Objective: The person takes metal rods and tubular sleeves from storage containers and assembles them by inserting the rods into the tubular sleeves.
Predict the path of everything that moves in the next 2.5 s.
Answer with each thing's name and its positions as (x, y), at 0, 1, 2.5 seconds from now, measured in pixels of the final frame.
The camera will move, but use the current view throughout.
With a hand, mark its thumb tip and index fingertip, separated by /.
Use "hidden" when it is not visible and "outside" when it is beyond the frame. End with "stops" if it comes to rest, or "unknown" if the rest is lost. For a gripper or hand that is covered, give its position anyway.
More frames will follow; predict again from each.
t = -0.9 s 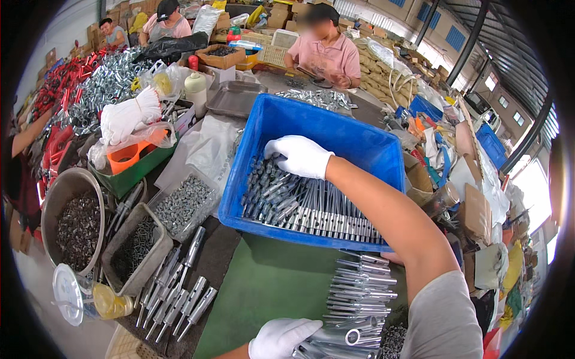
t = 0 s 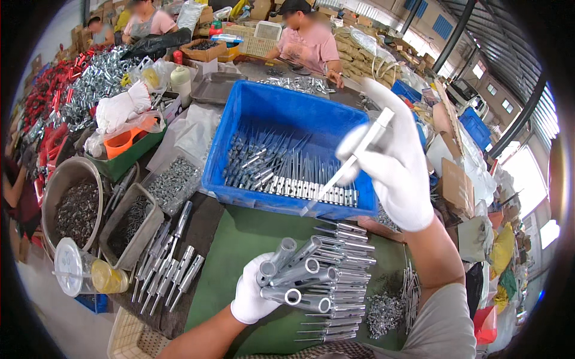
bunch of metal tubular sleeves: (295, 275) (285, 279) (300, 298)
metal sleeve with inserted rod: (358, 154) (340, 257) (262, 144)
left hand: (278, 273)/(287, 266) (290, 278)/(282, 259) (255, 269)/(274, 287)
right hand: (362, 155)/(362, 88) (322, 266)/(313, 236) (271, 141)/(263, 141)

